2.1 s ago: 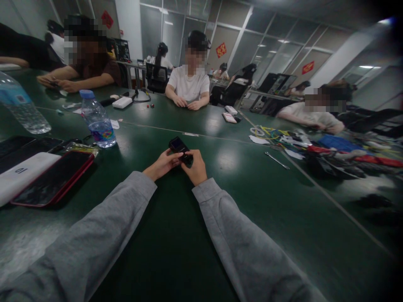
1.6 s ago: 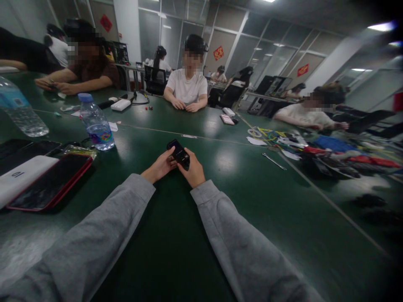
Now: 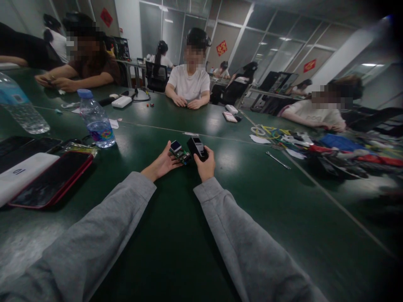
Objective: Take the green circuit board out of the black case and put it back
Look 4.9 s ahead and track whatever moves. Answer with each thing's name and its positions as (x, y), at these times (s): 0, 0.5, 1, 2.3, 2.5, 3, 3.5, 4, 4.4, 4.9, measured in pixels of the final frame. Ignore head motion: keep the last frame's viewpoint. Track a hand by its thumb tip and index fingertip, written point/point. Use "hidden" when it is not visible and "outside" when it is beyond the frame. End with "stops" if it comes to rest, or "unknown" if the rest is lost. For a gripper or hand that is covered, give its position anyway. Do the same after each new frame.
black case: (198, 148) (193, 152) (195, 152) (200, 146) (193, 144) (184, 147) (181, 151) stops
left hand: (170, 141)/(181, 149) (170, 142)/(181, 149) (170, 142)/(181, 149) (170, 142)/(182, 149) (170, 141)/(182, 150) (168, 140)/(180, 150) (172, 142)/(180, 149) (182, 153)/(179, 146) stops
right hand: (195, 154)/(204, 146) (192, 158)/(198, 148) (193, 158)/(199, 148) (197, 152)/(207, 144) (192, 153)/(201, 142) (185, 158)/(190, 146) (183, 161)/(185, 150) stops

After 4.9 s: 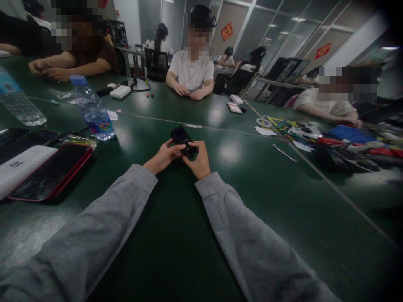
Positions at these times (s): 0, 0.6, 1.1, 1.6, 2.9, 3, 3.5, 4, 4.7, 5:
black case: (184, 143) (184, 144) (184, 145) (184, 145) (186, 141) (187, 141) (202, 137) (202, 143) stops
left hand: (184, 147)/(181, 137) (184, 146)/(182, 141) (178, 136)/(182, 142) (178, 136)/(182, 141) (171, 131)/(183, 139) (171, 132)/(183, 140) (170, 131)/(183, 140) (169, 131)/(182, 140) (162, 133)/(180, 140) (163, 133)/(181, 140)
right hand: (184, 155)/(189, 144) (185, 155)/(189, 145) (184, 155)/(188, 145) (184, 156)/(188, 142) (185, 151)/(194, 134) (186, 151)/(195, 134) (199, 144)/(210, 134) (199, 149)/(208, 142) stops

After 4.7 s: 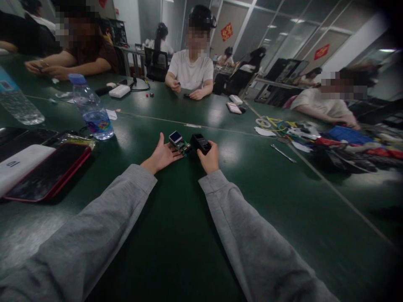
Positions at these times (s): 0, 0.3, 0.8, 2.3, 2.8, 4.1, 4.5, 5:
black case: (201, 143) (201, 143) (200, 143) (184, 143) stops
left hand: (161, 133)/(179, 140) (162, 132)/(180, 140) (162, 132)/(180, 140) (169, 132)/(181, 141) (180, 138)/(182, 139) (184, 149)/(180, 137) stops
right hand: (199, 150)/(207, 141) (199, 150)/(207, 141) (199, 151)/(206, 140) (185, 153)/(188, 142) (184, 155)/(189, 144) stops

